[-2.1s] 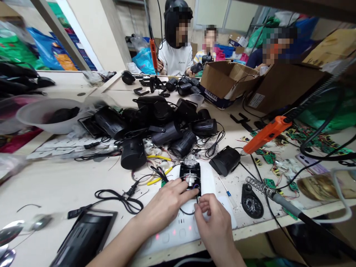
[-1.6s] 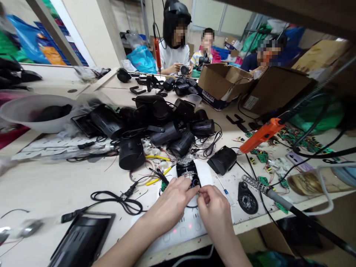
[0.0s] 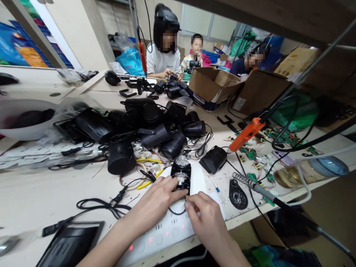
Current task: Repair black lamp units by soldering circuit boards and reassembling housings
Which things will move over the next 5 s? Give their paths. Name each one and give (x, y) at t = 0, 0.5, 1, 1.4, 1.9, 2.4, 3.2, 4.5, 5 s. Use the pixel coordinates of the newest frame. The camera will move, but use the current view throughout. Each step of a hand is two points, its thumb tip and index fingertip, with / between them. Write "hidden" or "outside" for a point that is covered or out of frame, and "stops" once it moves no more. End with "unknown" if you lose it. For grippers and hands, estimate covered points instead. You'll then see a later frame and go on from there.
black lamp body with lens and circuit board: (181, 178) (180, 179) (180, 181) (180, 183) (180, 183) (181, 182) (175, 186) (177, 193) (180, 192)
black lamp housing cover with bracket: (214, 159) (212, 156) (205, 163) (207, 163) (210, 164) (206, 168) (198, 170) (179, 180) (183, 180)
left hand: (174, 195)/(189, 194) (166, 197)/(184, 196) (165, 202)/(184, 198) (164, 199)/(172, 189) (173, 196)/(174, 183) (172, 195)/(176, 183) (156, 200)/(160, 182) (171, 197)/(173, 161) (171, 197)/(175, 161)
right hand: (193, 199)/(188, 202) (200, 161)/(213, 147) (201, 173)/(207, 152) (203, 172)/(210, 151) (206, 177)/(215, 151) (201, 185)/(208, 156) (198, 187)/(202, 155) (176, 205)/(175, 166) (182, 208)/(179, 166)

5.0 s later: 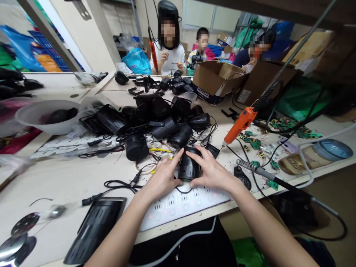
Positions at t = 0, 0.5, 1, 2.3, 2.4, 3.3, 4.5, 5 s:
black lamp housing cover with bracket: (190, 165) (192, 164) (192, 164) (193, 160) (192, 160) (198, 161) (191, 160) (191, 160)
left hand: (180, 179)/(182, 149) (182, 180)/(183, 149) (183, 180)/(183, 149) (196, 166)/(180, 143) (198, 167)/(182, 143) (194, 167)/(184, 150) (193, 171)/(190, 149) (194, 170)/(189, 149)
right hand: (190, 187)/(186, 152) (191, 182)/(187, 152) (191, 181)/(188, 152) (189, 183)/(185, 154) (188, 183)/(185, 154) (205, 165)/(202, 165) (186, 194)/(178, 196) (209, 187)/(203, 188)

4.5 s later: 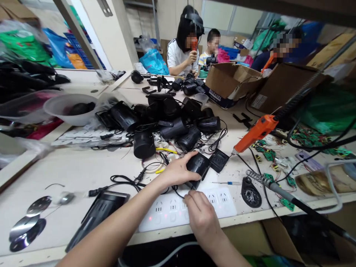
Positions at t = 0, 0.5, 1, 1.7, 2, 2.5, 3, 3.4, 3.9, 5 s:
black lamp body with lens and circuit board: (197, 174) (196, 173) (195, 174) (195, 171) (194, 166) (194, 174) (195, 174) (195, 172) (196, 168) (247, 240)
black lamp housing cover with bracket: (198, 165) (198, 165) (199, 166) (198, 163) (195, 160) (194, 169) (197, 170) (198, 167) (202, 165) (266, 246)
black power cord with plug: (137, 180) (137, 180) (137, 180) (137, 180) (137, 180) (135, 187) (201, 224) (197, 220) (217, 181) (242, 213)
left hand: (199, 177)/(197, 152) (199, 176)/(196, 152) (200, 175)/(195, 152) (198, 174)/(192, 150) (192, 171)/(187, 151) (115, 149)/(110, 142) (196, 153)/(184, 142) (199, 164)/(189, 156) (205, 170)/(189, 149) outside/(260, 234)
right hand: (189, 200)/(181, 201) (215, 196)/(208, 197) (216, 189)/(210, 190) (204, 158)/(204, 159) (196, 170)/(189, 171) (141, 173)/(137, 176) (213, 247)/(200, 234) (234, 222)/(221, 215) (230, 190)/(231, 197) (268, 239)/(253, 234)

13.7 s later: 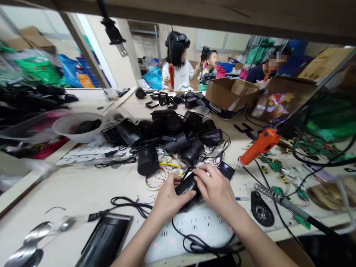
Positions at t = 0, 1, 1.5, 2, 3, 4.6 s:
black lamp body with lens and circuit board: (190, 192) (196, 198) (195, 195) stops
black lamp housing cover with bracket: (187, 186) (194, 190) stops
left hand: (192, 190)/(182, 181) (196, 195)/(192, 178) (195, 191)/(190, 179) (194, 192)/(190, 182) (195, 192)/(191, 182) (195, 197)/(194, 183)
right hand: (198, 177)/(192, 173) (209, 198)/(206, 186) (234, 251)/(223, 252) (242, 205)/(234, 201) (264, 219)/(252, 211) unknown

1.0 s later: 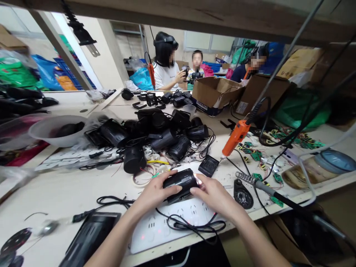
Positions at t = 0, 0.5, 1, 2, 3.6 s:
right hand: (194, 188)/(191, 178) (214, 231)/(206, 233) (218, 188)/(212, 186) (238, 199)/(229, 194) unknown

